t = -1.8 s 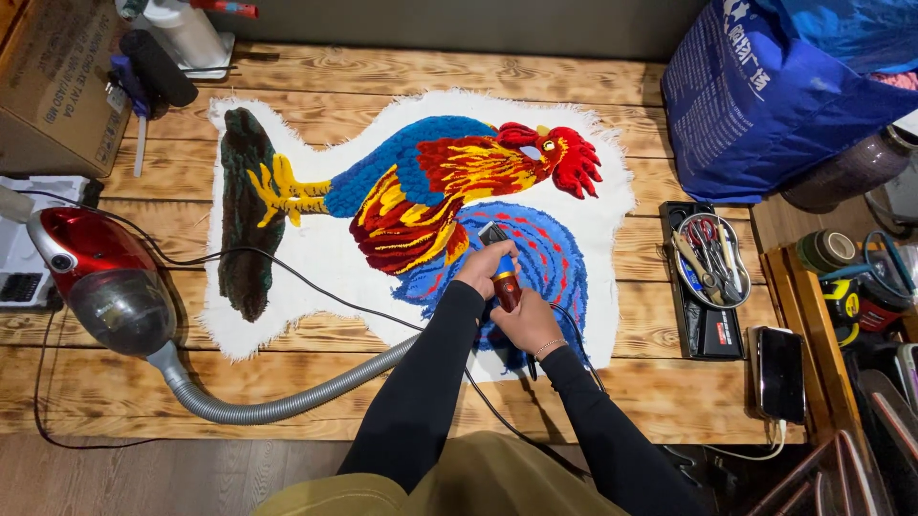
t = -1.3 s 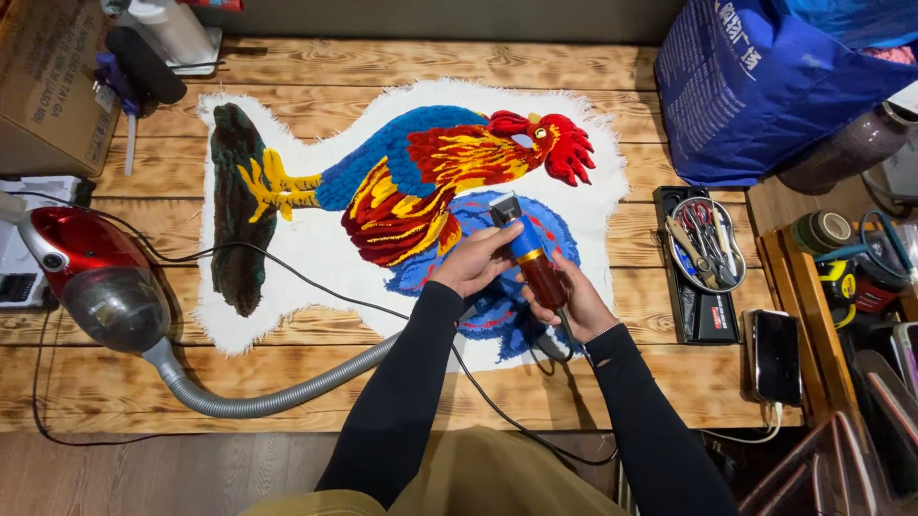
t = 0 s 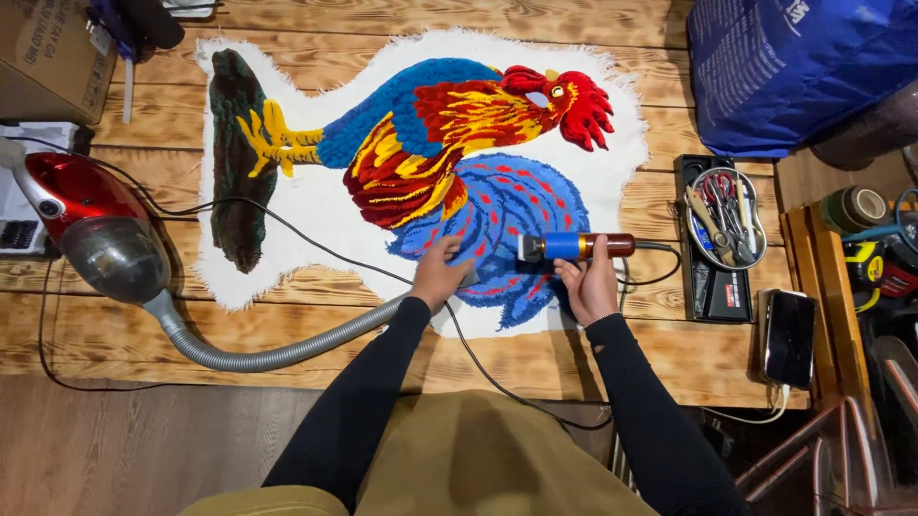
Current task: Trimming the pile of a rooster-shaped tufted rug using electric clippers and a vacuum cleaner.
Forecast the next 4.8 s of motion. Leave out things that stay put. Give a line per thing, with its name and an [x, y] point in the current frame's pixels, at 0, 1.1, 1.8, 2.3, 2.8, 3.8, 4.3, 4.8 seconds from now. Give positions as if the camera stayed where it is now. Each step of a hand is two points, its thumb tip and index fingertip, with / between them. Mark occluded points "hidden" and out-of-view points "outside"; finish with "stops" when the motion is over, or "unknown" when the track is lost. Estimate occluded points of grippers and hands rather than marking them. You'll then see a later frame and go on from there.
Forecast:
blue and maroon electric clippers: [574, 247] [545, 275] [544, 278] [539, 278] [544, 276] [542, 276] stops
left hand: [476, 263]/[462, 241] [445, 300]/[452, 284] [444, 298]/[451, 283] [444, 296]/[449, 280] [440, 293]/[443, 277] stops
right hand: [605, 236]/[583, 238] [536, 271]/[538, 269] [533, 274]/[537, 273] [531, 274]/[533, 273] [533, 272]/[536, 271] [532, 270]/[536, 270] [527, 270]/[530, 270] [528, 276]/[533, 273]

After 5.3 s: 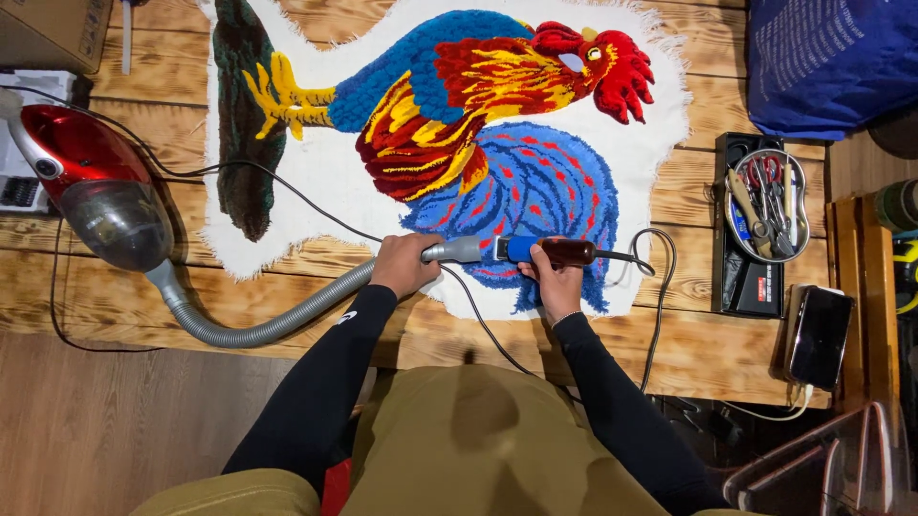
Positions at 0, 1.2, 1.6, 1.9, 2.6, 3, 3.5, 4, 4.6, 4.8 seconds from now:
blue and maroon electric clippers: [544, 249] [544, 244] [534, 246] [529, 243] [529, 242] [521, 241] [525, 245] [512, 247] stops
red vacuum cleaner's grey hose with nozzle: [445, 251] [429, 253] [425, 253] [429, 258] [426, 260] [424, 261] [418, 261] stops
left hand: [436, 263]/[442, 246] [420, 268]/[425, 249] [419, 267]/[421, 249] [423, 273]/[426, 252] [420, 275]/[422, 254] [419, 275]/[420, 255] [413, 276]/[412, 256] stops
right hand: [536, 247]/[543, 242] [538, 246]/[545, 233] [527, 248]/[532, 234] [525, 247]/[530, 232] [522, 247]/[530, 230] [514, 248]/[520, 230] [516, 250]/[523, 234] [503, 250]/[509, 235] stops

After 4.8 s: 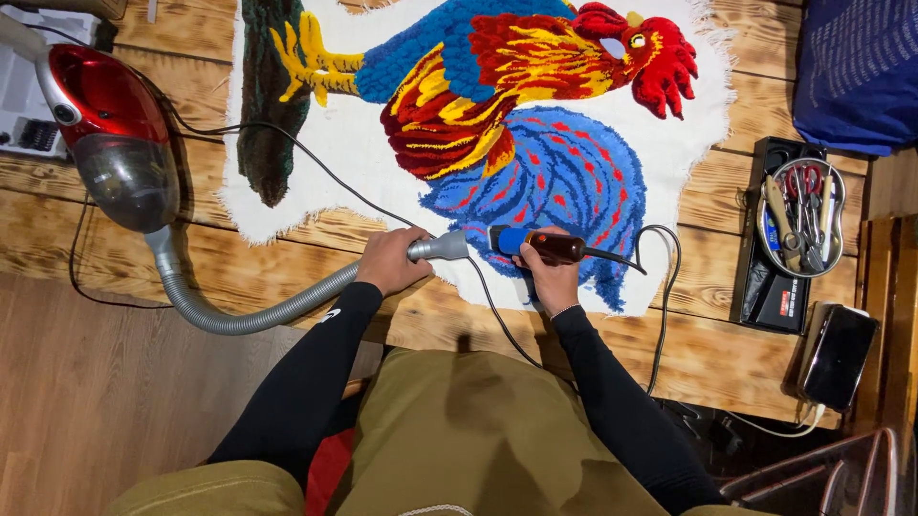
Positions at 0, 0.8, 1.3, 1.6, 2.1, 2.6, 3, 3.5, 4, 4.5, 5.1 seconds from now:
blue and maroon electric clippers: [535, 244] [540, 250] [530, 252] [528, 254] [529, 254] [538, 257] [531, 254] [527, 252] [523, 251] [516, 246] [512, 249]
right hand: [524, 245]/[533, 236] [529, 252]/[545, 237] [517, 256]/[535, 240] [514, 258]/[532, 243] [515, 259]/[535, 245] [527, 256]/[546, 247] [520, 255]/[539, 243] [516, 253]/[535, 241] [512, 253]/[531, 241] [503, 248]/[523, 235] [499, 255]/[523, 242]

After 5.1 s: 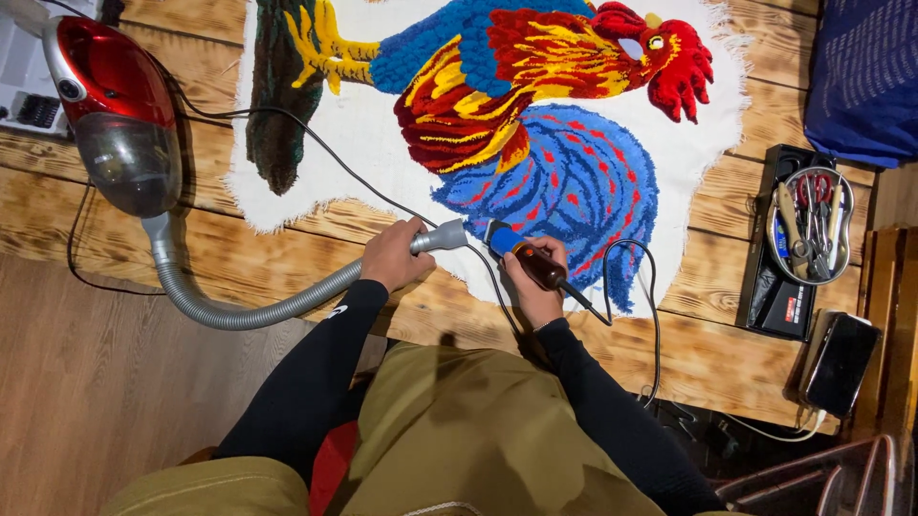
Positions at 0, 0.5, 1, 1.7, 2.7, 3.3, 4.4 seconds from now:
blue and maroon electric clippers: [522, 252] [517, 251] [512, 246] [519, 238] [663, 252] [668, 252] [644, 245]
red vacuum cleaner's grey hose with nozzle: [433, 239] [431, 238] [431, 238] [430, 238] [500, 250] [538, 257] [505, 254]
left hand: [430, 259]/[422, 237] [428, 256]/[417, 238] [427, 258]/[417, 239] [427, 257]/[416, 238] [498, 262]/[505, 238] [543, 265]/[549, 242] [506, 263]/[508, 237]
right hand: [509, 257]/[533, 246] [501, 254]/[524, 243] [496, 250]/[519, 239] [508, 237]/[527, 229] [667, 240]/[665, 244] [647, 243]/[665, 247] [620, 242]/[642, 238]

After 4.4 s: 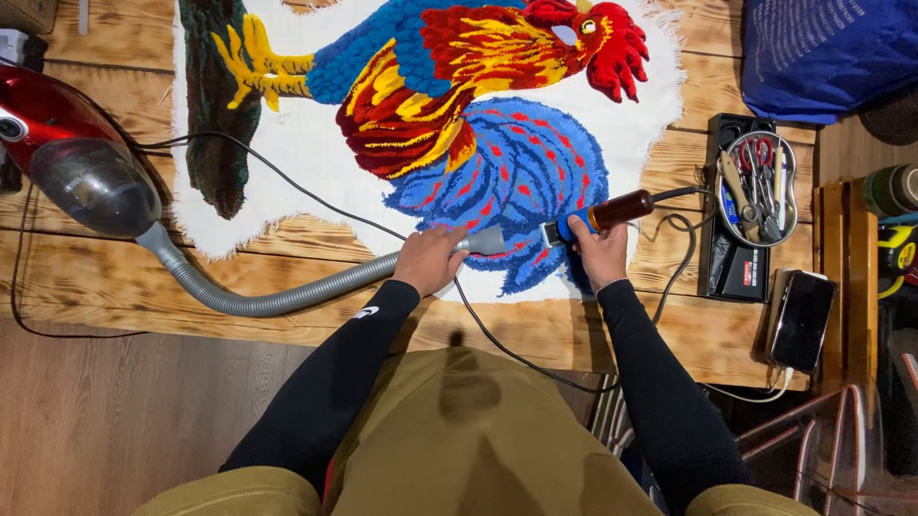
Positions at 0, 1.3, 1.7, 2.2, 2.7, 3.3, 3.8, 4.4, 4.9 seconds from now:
blue and maroon electric clippers: [595, 218] [570, 225] [597, 218] [580, 220] [569, 222] [573, 222] [553, 220] [590, 226] [569, 227]
red vacuum cleaner's grey hose with nozzle: [463, 245] [463, 242] [461, 237] [462, 234] [460, 235] [457, 228] [450, 226] [459, 243] [457, 241]
left hand: [465, 254]/[464, 228] [464, 250]/[464, 229] [461, 246]/[461, 226] [461, 244]/[459, 222] [459, 244]/[458, 223] [455, 237]/[453, 218] [449, 236]/[445, 215] [459, 251]/[459, 231] [455, 250]/[453, 229]
right hand: [572, 217]/[594, 211] [549, 226]/[568, 222] [575, 212]/[598, 207] [554, 216]/[574, 215] [544, 219]/[564, 217] [551, 217]/[570, 218] [531, 214]/[550, 214] [566, 223]/[587, 219] [547, 226]/[565, 222]

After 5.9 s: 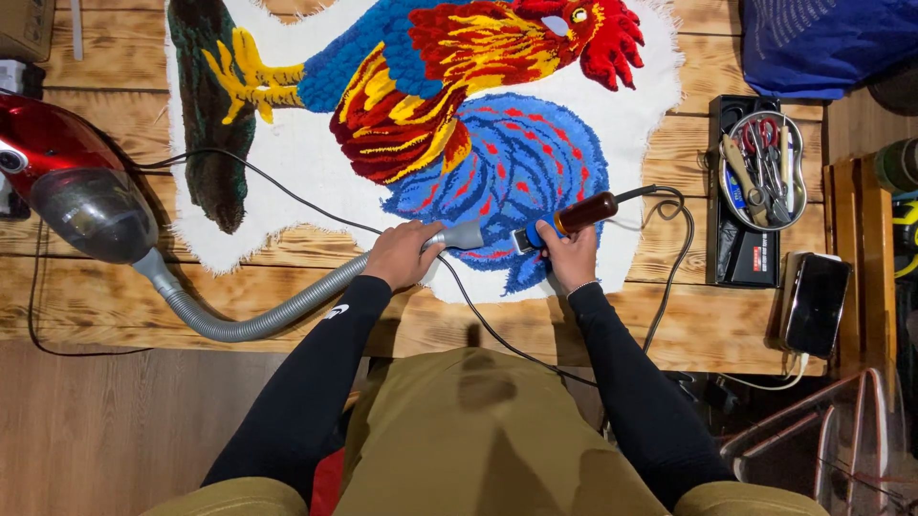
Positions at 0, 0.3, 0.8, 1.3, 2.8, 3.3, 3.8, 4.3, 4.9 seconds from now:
blue and maroon electric clippers: [565, 222] [552, 224] [534, 228] [546, 229] [579, 221] [603, 227] [596, 217] [583, 211] [568, 213]
red vacuum cleaner's grey hose with nozzle: [442, 239] [438, 240] [435, 240] [429, 233] [458, 235] [469, 237] [460, 215] [459, 219] [451, 212]
left hand: [440, 245]/[441, 224] [438, 248]/[440, 230] [435, 248]/[437, 229] [429, 239]/[428, 219] [460, 244]/[461, 226] [470, 247]/[473, 229] [460, 223]/[458, 203] [460, 230]/[458, 214] [451, 221]/[448, 202]
right hand: [541, 222]/[560, 216] [526, 224]/[542, 219] [508, 232]/[529, 222] [521, 228]/[542, 222] [556, 215]/[575, 215] [579, 221]/[603, 221] [571, 216]/[596, 209] [558, 208]/[579, 205] [547, 212]/[568, 209]

